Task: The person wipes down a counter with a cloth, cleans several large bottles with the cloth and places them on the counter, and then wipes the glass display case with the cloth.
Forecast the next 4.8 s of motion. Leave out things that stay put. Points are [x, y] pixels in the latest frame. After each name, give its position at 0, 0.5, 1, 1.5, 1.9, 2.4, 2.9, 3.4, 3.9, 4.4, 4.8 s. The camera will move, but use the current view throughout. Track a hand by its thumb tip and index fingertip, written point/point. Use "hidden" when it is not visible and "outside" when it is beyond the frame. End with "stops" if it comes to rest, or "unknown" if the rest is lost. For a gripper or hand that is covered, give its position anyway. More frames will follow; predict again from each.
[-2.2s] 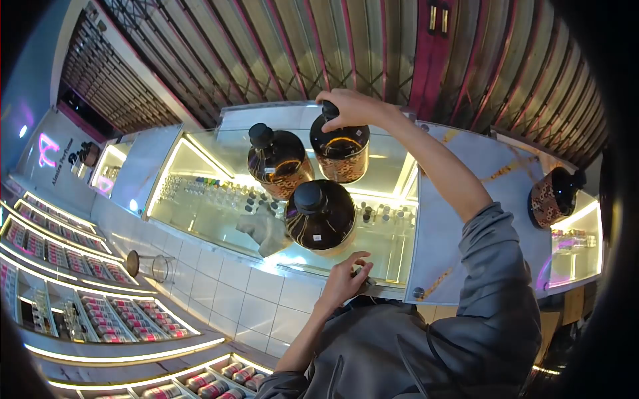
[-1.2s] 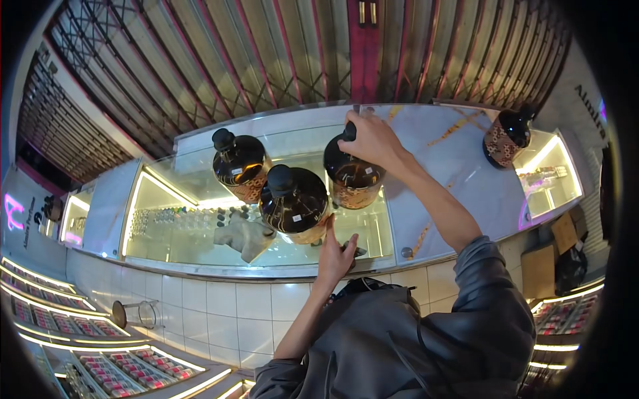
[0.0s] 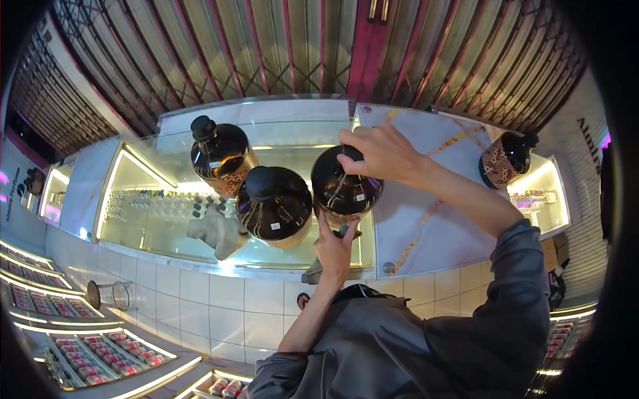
dark grey-green cloth: [316, 269] [316, 269] [376, 256] [325, 148] [326, 144] [359, 187] [343, 168] [331, 124] [375, 149] [358, 195] [348, 212]
left hand: [356, 223]/[320, 208] [354, 223]/[318, 210] [359, 236]/[347, 216] [366, 220]/[320, 206] [369, 216]/[320, 208] [361, 218]/[323, 207] [365, 219]/[329, 205] [368, 215]/[320, 206] [368, 215]/[319, 207] [362, 224]/[329, 212] [356, 224]/[333, 205]
right hand: [347, 161]/[353, 147] [347, 157]/[356, 140] [377, 256]/[377, 237] [342, 140]/[340, 142] [362, 147]/[360, 156] [345, 226]/[345, 213] [306, 191]/[304, 175] [310, 156]/[315, 146] [377, 164]/[360, 157] [348, 230]/[335, 209] [373, 239]/[353, 218]

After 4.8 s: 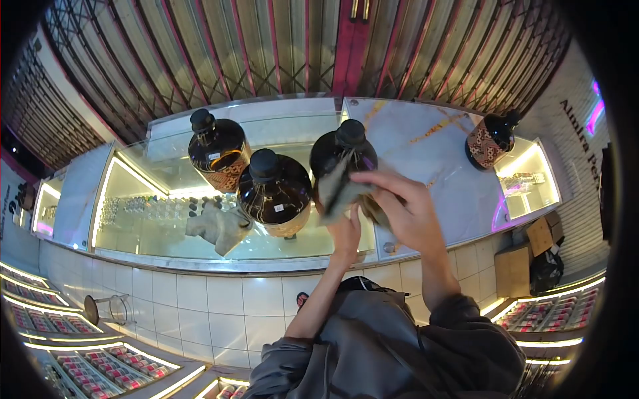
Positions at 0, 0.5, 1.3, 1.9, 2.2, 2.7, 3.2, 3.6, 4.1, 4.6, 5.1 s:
large dark bottle with patterned wrap: [342, 160] [342, 171] [343, 164] [352, 156] [386, 150] [452, 126] [494, 99] [481, 85] [458, 89] [456, 100] [457, 106]
dark grey-green cloth: [345, 192] [316, 250] [313, 244] stops
left hand: [354, 203]/[330, 186] [295, 258]/[291, 245] [355, 203]/[316, 187] [361, 199]/[322, 178] [370, 197]/[345, 170] [435, 163]/[401, 123] [487, 129]/[467, 98] [476, 110]/[459, 86] [457, 112]/[435, 93] [454, 125]/[431, 107] [452, 134]/[429, 117]
right hand: [376, 200]/[356, 181] [338, 234]/[336, 223] [372, 192]/[352, 137] [378, 189]/[362, 134] [410, 187]/[398, 124] [462, 170]/[459, 109] [504, 126]/[493, 83] [490, 108]/[478, 72] [470, 111]/[458, 75] [474, 110]/[455, 90] [478, 100]/[458, 95]

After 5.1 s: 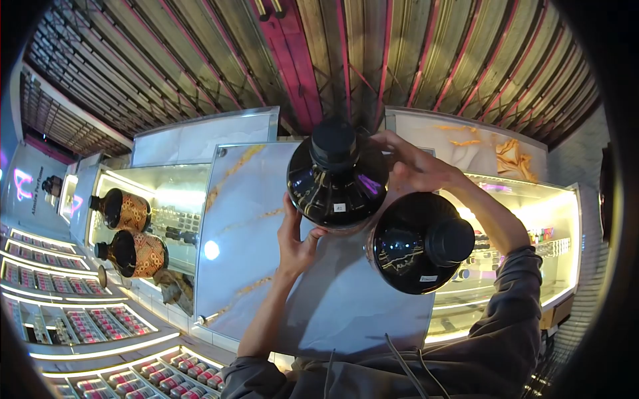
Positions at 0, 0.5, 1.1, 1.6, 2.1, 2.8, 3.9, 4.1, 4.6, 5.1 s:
large dark bottle with patterned wrap: [337, 180] [341, 183] [340, 185] [327, 208] stops
large dark bottle with patterned wrap: [135, 253] [135, 253] [135, 253] [135, 253] [135, 253] [133, 243] [198, 210] [216, 206] [239, 194] [244, 196]
left hand: [327, 229]/[289, 190] [334, 233]/[294, 192] [330, 232]/[295, 187] [320, 236]/[288, 196] [173, 321]/[169, 312] [128, 275]/[113, 244] [194, 262]/[165, 197] [214, 255]/[183, 193] [237, 241]/[203, 182] unknown
right hand: [397, 172]/[364, 145] [405, 164]/[369, 152] [412, 162]/[375, 153] [399, 150]/[387, 140] [308, 360]/[264, 338] [125, 277]/[121, 236] [195, 266]/[223, 227] [220, 255]/[242, 226] [246, 241]/[270, 222] [256, 239]/[280, 222]

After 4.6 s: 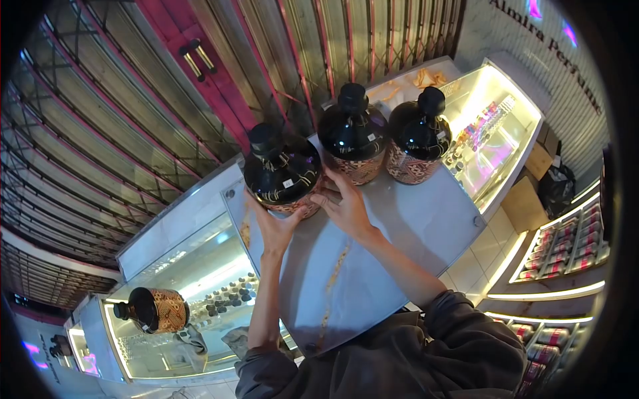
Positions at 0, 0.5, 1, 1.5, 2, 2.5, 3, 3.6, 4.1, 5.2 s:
large amber bottle with patterned wrap: [156, 310] [156, 310] [156, 310] [156, 310] [156, 310] [143, 295] [149, 296] [193, 255] [245, 233] [250, 229]
right hand: [313, 198]/[322, 170] [318, 193]/[327, 167] [318, 192]/[327, 165] [314, 211]/[320, 184] [183, 309]/[168, 287] [156, 322]/[144, 285] [161, 323]/[151, 282] [222, 296]/[215, 235] [277, 272]/[276, 209] unknown

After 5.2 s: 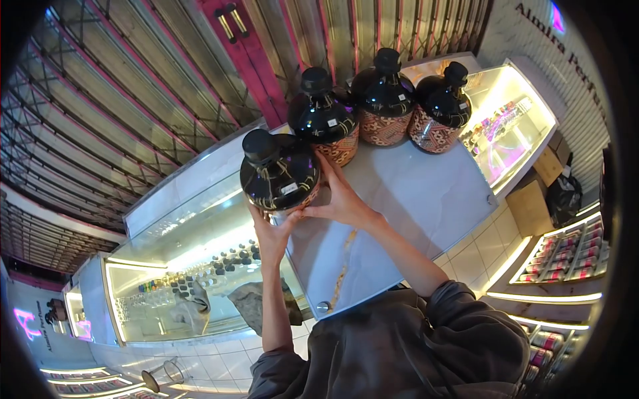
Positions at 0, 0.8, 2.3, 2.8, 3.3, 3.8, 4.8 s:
dark grey-green cloth: [258, 305] [258, 305] [255, 313] [242, 329] [261, 309] [271, 300] [247, 239]
light grey cloth: [190, 304] [190, 304] [191, 303] [142, 321] [139, 329] stops
left hand: [300, 212]/[255, 186] [296, 329]/[294, 321] [195, 331]/[192, 325] [120, 335]/[118, 328] [181, 339]/[176, 332] [244, 319]/[245, 313] [225, 239]/[226, 240]

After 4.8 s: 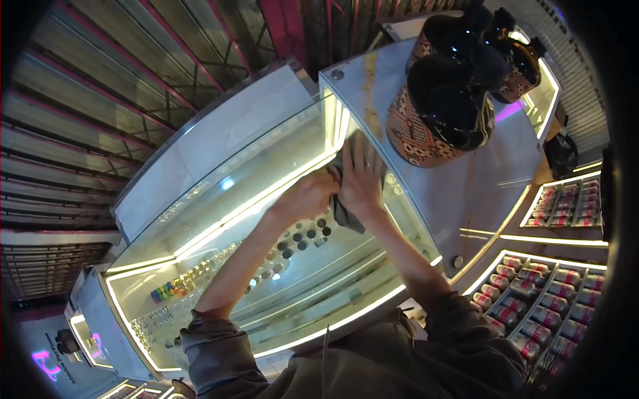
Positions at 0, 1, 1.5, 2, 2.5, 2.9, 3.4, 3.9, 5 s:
dark grey-green cloth: [349, 190] [155, 229] [101, 284] [118, 324] [118, 325] [118, 328] [120, 323] [125, 273] [342, 184]
left hand: [328, 194]/[331, 195] [154, 255]/[156, 254] [110, 303]/[111, 301] [135, 345]/[133, 340] [136, 354]/[134, 347] [127, 340]/[119, 332] [130, 327]/[120, 320] [141, 283]/[128, 269] [363, 219]/[354, 186]
right hand: [332, 169]/[347, 142] [149, 231]/[138, 207] [104, 290]/[93, 275] [123, 336]/[113, 326] [121, 336]/[112, 326] [108, 314]/[104, 308] [111, 314]/[107, 311] [123, 259]/[119, 257] [361, 167]/[364, 164]

